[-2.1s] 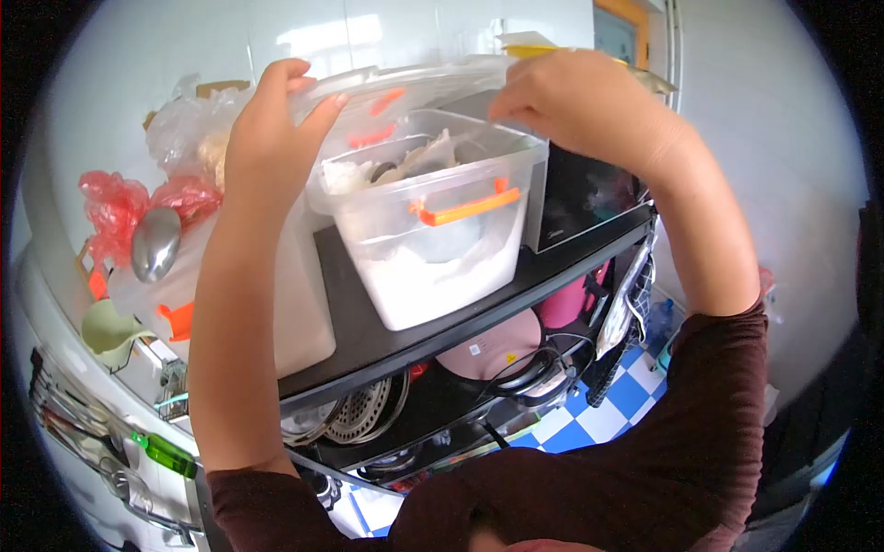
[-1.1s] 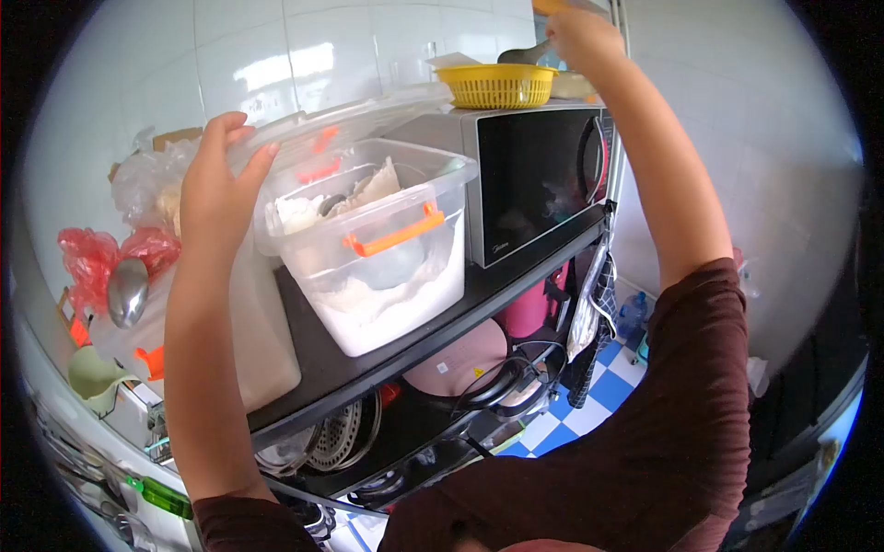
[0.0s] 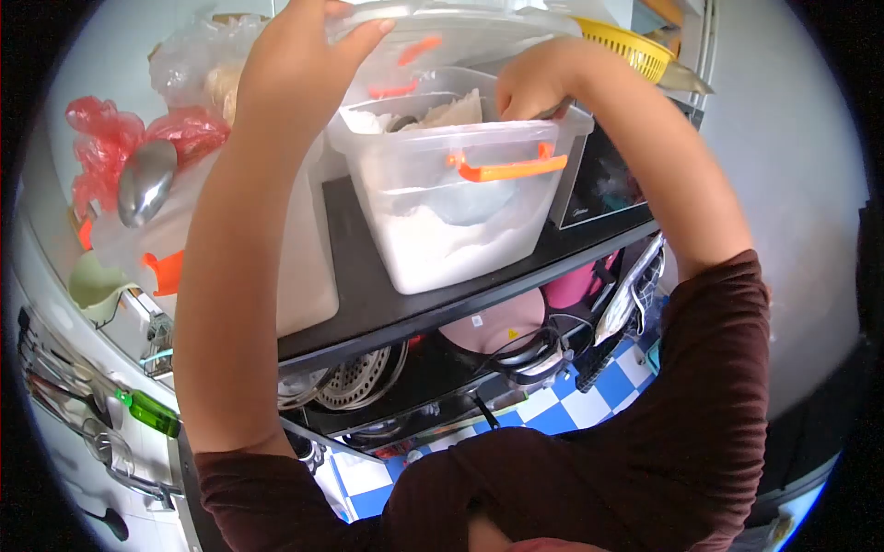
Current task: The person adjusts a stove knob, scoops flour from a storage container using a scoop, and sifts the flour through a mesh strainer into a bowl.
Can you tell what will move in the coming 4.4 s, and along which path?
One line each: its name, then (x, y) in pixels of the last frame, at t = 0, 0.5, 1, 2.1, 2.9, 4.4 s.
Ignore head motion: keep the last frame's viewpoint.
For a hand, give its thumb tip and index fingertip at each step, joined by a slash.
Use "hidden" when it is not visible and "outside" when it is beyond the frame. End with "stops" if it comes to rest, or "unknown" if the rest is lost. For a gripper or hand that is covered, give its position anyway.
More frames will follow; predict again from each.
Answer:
clear plastic container lid: (439, 30) (422, 53) (425, 61) (415, 66) (443, 48) (442, 41)
left hand: (372, 27)/outside (376, 20)/outside (381, 22)/outside (396, 13)/outside (378, 18)/outside (378, 28)/outside
right hand: (511, 131)/(520, 123) (503, 103)/(505, 92) (464, 127)/(469, 108) (445, 136)/(463, 122) (477, 122)/(487, 118) (386, 162)/(386, 165)

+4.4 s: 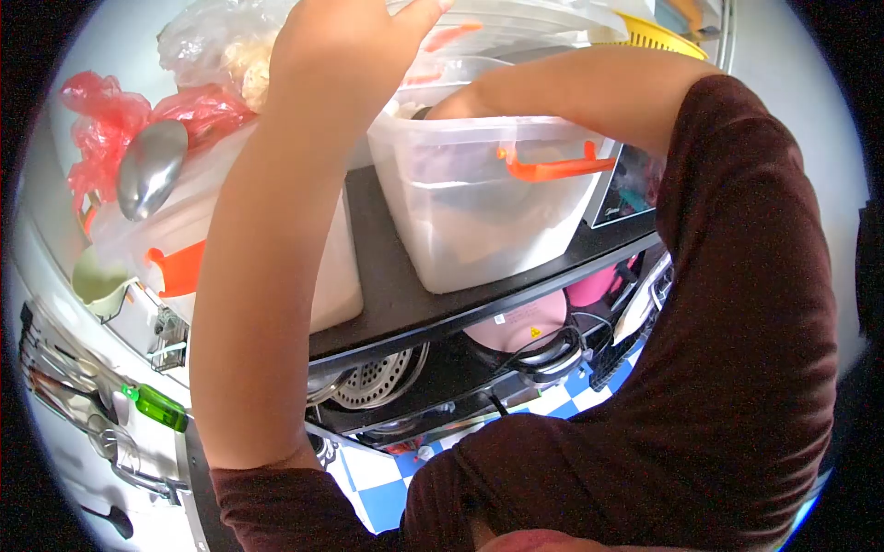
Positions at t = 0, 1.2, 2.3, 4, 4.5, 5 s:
clear plastic container lid: (497, 25) (466, 20) (493, 18) (499, 38) (528, 86) (482, 122)
left hand: (428, 4)/outside (418, 5)/outside (432, 2)/outside (433, 24)/outside (470, 107)/(449, 64) (420, 532)/(402, 521)
right hand: (415, 154)/(413, 157) (445, 142)/(429, 141) (583, 94)/(571, 89) (709, 25)/(711, 29) outside (147, 457)/(147, 459)

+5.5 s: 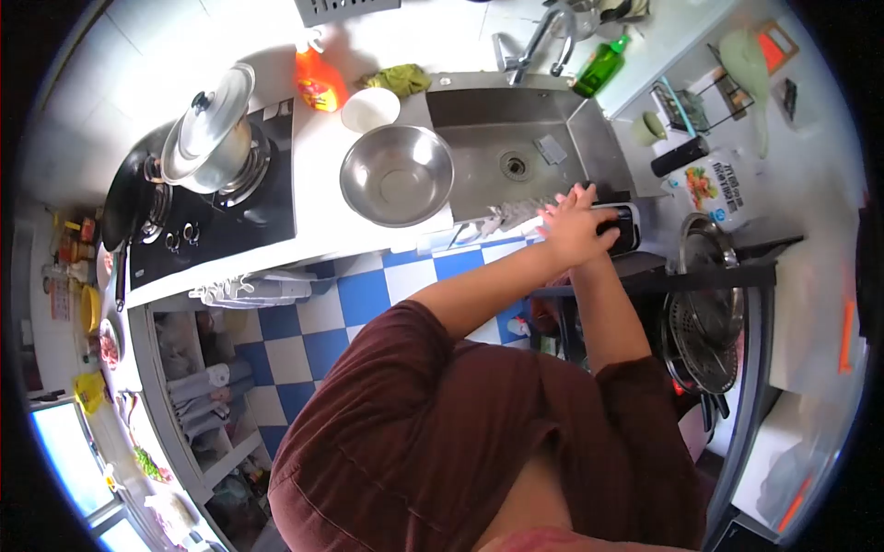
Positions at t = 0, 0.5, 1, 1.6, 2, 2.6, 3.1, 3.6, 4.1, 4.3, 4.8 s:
left hand: (603, 217)/(599, 186) (507, 265)/(509, 248) (516, 234)/(514, 241) (561, 53)/(561, 54) (591, 11)/(590, 16) outside outside outside outside outside outside
right hand: (574, 187)/(553, 185) (518, 212)/(524, 203) (611, 48)/(609, 43) outside outside outside outside outside outside outside outside

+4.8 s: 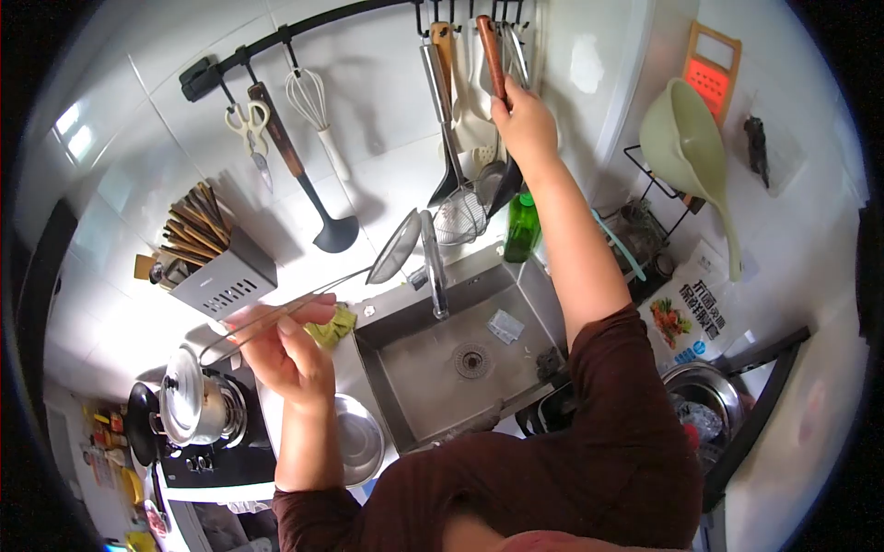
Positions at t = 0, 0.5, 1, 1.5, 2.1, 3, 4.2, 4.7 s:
fine mesh strainer with wire handle: (394, 248) (371, 252) (325, 258) (352, 303) (272, 416) (337, 390) (401, 455) (354, 430)
spatula with red-brown wooden handle: (499, 91) (495, 99) (491, 108) stops
left hand: (278, 316)/(281, 308) (299, 358)/(300, 352) (400, 400)/(395, 395) (313, 445)/(312, 439) (237, 497)/(243, 498) (285, 460)/(282, 456) (317, 510)/(317, 505) (172, 402)/(163, 392)
right hand: (494, 101)/(502, 78) (491, 111)/(502, 87) (372, 359)/(358, 372) (372, 452)/(363, 453) (359, 535)/(348, 523) (400, 524)/(398, 516) outside/(472, 548) (391, 550)/(390, 536)

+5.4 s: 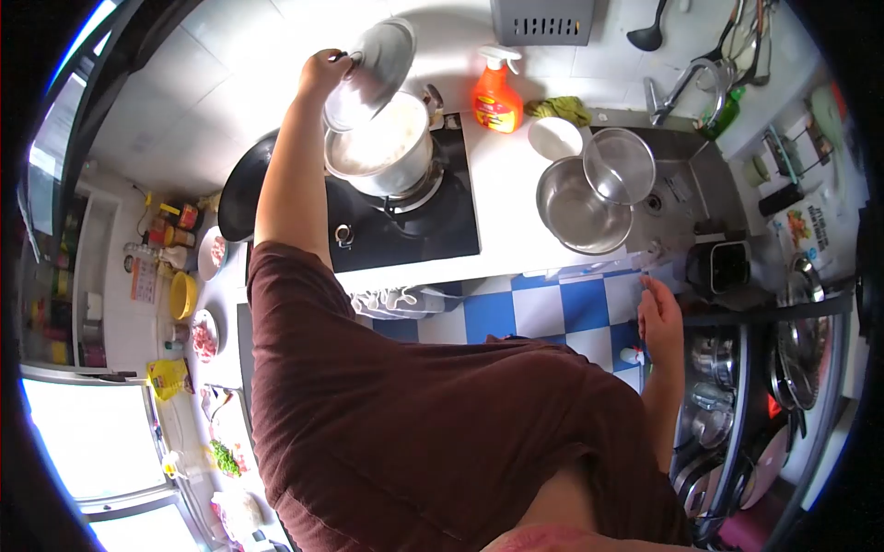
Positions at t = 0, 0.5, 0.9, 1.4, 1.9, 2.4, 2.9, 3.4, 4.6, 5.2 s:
fine mesh strainer with wire handle: (619, 167) (601, 161) (607, 162) (599, 161) (596, 160) (587, 160) (563, 173) (597, 173) (491, 245) (507, 228)
metal pot lid with black knob: (370, 73) (371, 111) (374, 113) (376, 117) (375, 118) (368, 118) (368, 118) (368, 118) hidden hidden
left hand: (349, 60)/(343, 56) (356, 98)/(351, 95) (360, 100)/(352, 93) (367, 103)/(356, 101) (365, 99)/(351, 95) (284, 196)/(287, 191) (351, 228)/(335, 241) (352, 224)/(330, 239) (352, 226)/(333, 231) (345, 230)/(336, 222)
right hand: (645, 293)/(639, 280) (636, 285)/(630, 271) (637, 285)/(632, 272) (632, 282)/(628, 269) (631, 279)/(625, 268) (627, 278)/(620, 265) (613, 285)/(604, 273) (613, 297)/(609, 283) (502, 341)/(498, 330) (504, 326)/(503, 313)

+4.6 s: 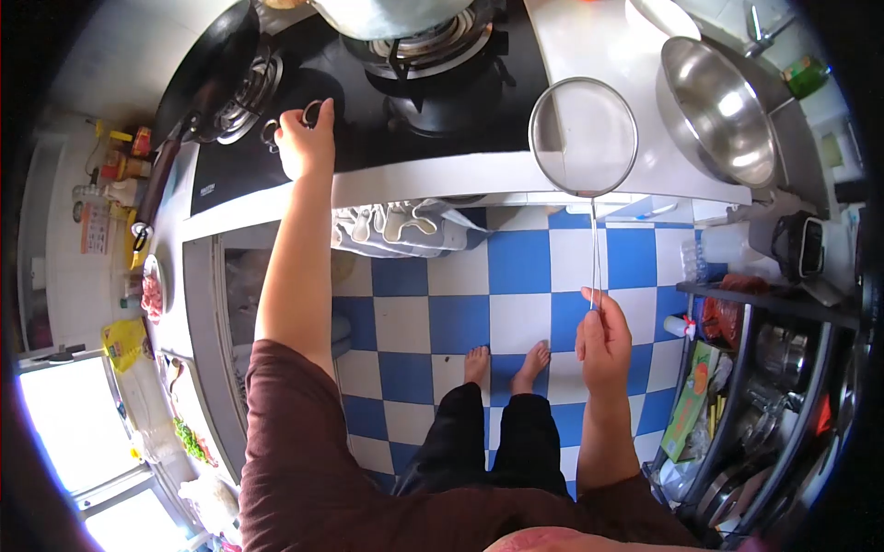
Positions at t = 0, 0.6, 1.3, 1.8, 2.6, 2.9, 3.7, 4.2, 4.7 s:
fine mesh strainer with wire handle: (583, 138) (605, 118) (615, 130) (602, 132) (600, 132) (599, 132) (600, 135) (581, 126) (558, 124)
left hand: (333, 104)/(302, 117) (320, 111)/(308, 102) (324, 107)/(305, 97) stops
right hand: (593, 313)/(583, 292) (589, 285)/(588, 261) (596, 286)/(593, 264) (590, 286)/(589, 265) (588, 286)/(587, 264) (588, 286)/(587, 264) (588, 288)/(587, 267) (576, 284)/(575, 262) (563, 286)/(560, 264)

